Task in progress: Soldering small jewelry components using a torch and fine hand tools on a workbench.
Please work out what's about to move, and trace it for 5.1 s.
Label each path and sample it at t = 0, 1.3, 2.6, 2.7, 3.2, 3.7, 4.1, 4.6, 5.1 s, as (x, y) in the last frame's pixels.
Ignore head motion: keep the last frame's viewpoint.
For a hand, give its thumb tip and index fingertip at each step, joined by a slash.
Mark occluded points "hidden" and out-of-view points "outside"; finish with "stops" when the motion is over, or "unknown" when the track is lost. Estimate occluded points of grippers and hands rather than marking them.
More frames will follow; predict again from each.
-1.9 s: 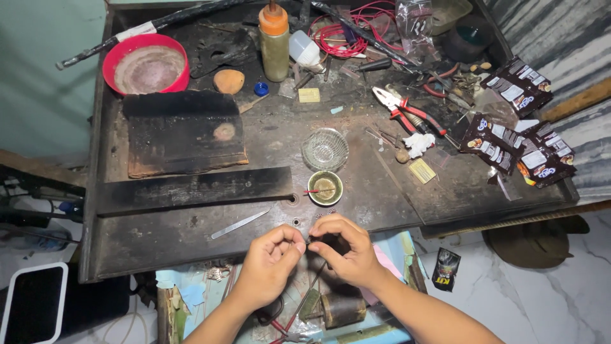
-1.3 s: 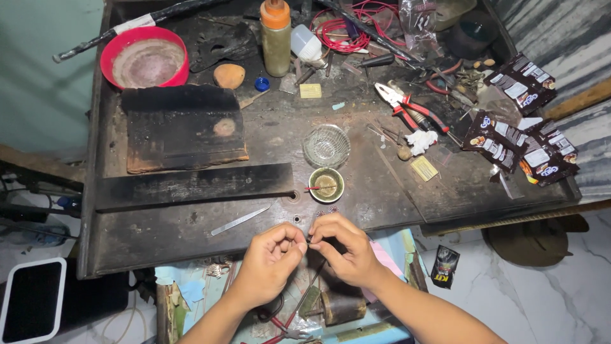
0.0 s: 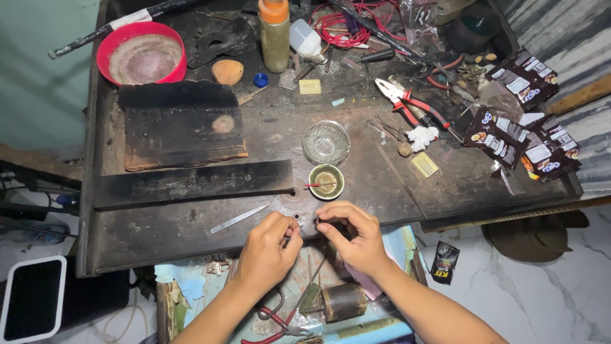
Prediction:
small flower-shaped jewelry piece: (316, 223) (313, 234) (309, 237) (309, 236) (309, 237) (309, 237) (316, 225) (309, 228) (309, 234)
left hand: (296, 231)/(297, 231) (301, 238)/(300, 242) (305, 242)/(305, 246) (305, 243)/(305, 246) (305, 242)/(305, 246) (305, 243)/(304, 245) (292, 235)/(295, 237) (292, 230)/(294, 225) (301, 238)/(303, 235)
right hand: (320, 225)/(322, 221) (315, 237)/(317, 231) (314, 240)/(314, 240) (315, 241)/(313, 239) (314, 242)/(312, 239) (314, 241)/(312, 240) (321, 229)/(318, 225) (316, 234)/(314, 226) (312, 239)/(311, 231)

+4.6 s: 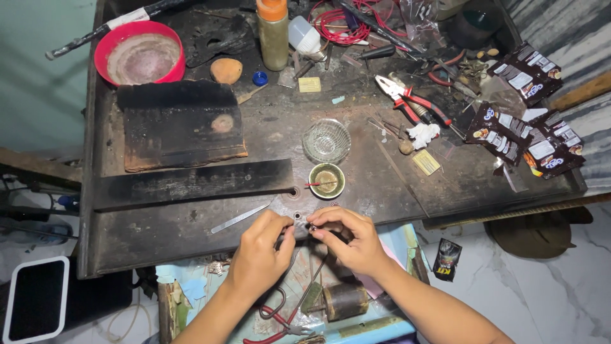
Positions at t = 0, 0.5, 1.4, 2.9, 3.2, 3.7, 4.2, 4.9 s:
left hand: (292, 229)/(294, 224) (301, 237)/(304, 234) (302, 241)/(301, 243) (305, 241)/(306, 244) (306, 241)/(306, 245) (301, 239)/(302, 242) (289, 229)/(289, 229) (304, 236)/(305, 239)
right hand: (316, 232)/(315, 224) (313, 237)/(312, 229) (318, 235)/(318, 228) (313, 241)/(312, 239) (313, 241)/(312, 238) (314, 236)/(315, 229) (316, 230)/(313, 222) (312, 240)/(310, 231)

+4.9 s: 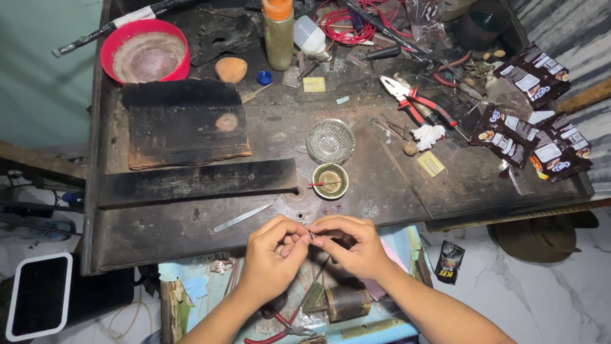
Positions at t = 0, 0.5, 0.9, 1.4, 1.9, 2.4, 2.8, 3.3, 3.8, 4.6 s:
small flower-shaped jewelry piece: (311, 235) (315, 230) (312, 237) (311, 240) (310, 239) (315, 230) (320, 216) (320, 220) (317, 231) (276, 205)
left hand: (306, 237)/(308, 240) (304, 239)/(303, 243) (309, 243)/(308, 246) (308, 244)/(309, 246) (307, 243)/(307, 245) (298, 237)/(299, 240) (286, 228)/(286, 232) (294, 228)/(296, 221) (306, 234)/(312, 227) (277, 213)/(277, 199)
right hand: (314, 241)/(312, 232) (321, 237)/(319, 233) (316, 241)/(317, 240) (315, 243)/(315, 240) (314, 243)/(314, 240) (317, 235)/(318, 228) (327, 222)/(326, 210) (323, 228)/(327, 212) (318, 237)/(322, 214) (339, 198)/(349, 175)

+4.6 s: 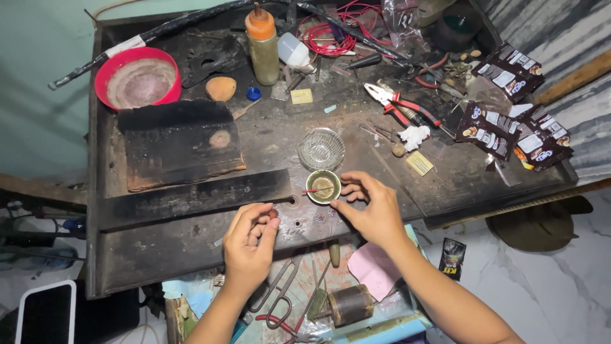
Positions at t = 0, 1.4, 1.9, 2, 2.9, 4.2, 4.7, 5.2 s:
small flower-shaped jewelry piece: (273, 214) (280, 225) (293, 236) (293, 237) (301, 232) (306, 249) stops
tiny silver jewelry component: hidden (317, 199) (300, 233) (299, 230) (303, 226) hidden hidden hidden
left hand: (275, 222)/(274, 208) (285, 231)/(276, 217) (299, 243)/(291, 230) (302, 244)/(292, 230) (289, 239)/(294, 230) (295, 252)/(301, 248) stops
right hand: (333, 203)/(342, 180) (322, 199)/(319, 198) (306, 235)/(304, 232) (307, 237)/(304, 235) (312, 237)/(309, 229) (310, 254)/(309, 249) stops

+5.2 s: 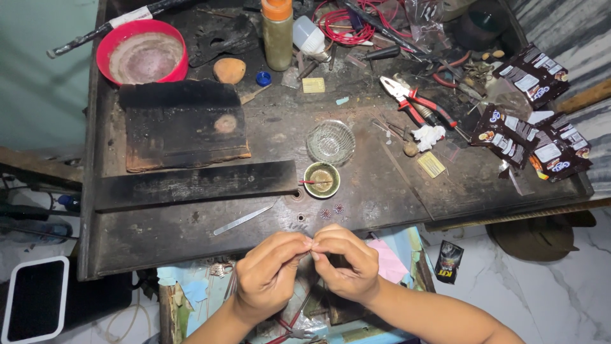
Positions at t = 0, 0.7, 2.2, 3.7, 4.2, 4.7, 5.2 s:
small flower-shaped jewelry piece: (312, 247) (308, 235) (305, 234) (302, 236) (303, 236) stops
left hand: (297, 248)/(307, 247) (302, 241)/(303, 233) (296, 239)/(297, 228) (297, 241)/(298, 229) (298, 242)/(299, 230) stops
right hand: (316, 253)/(315, 249) (317, 236)/(316, 233) (317, 239)/(314, 229) (317, 242)/(322, 229) (319, 239)/(317, 235) (320, 240)/(315, 241) (317, 242)/(323, 234)

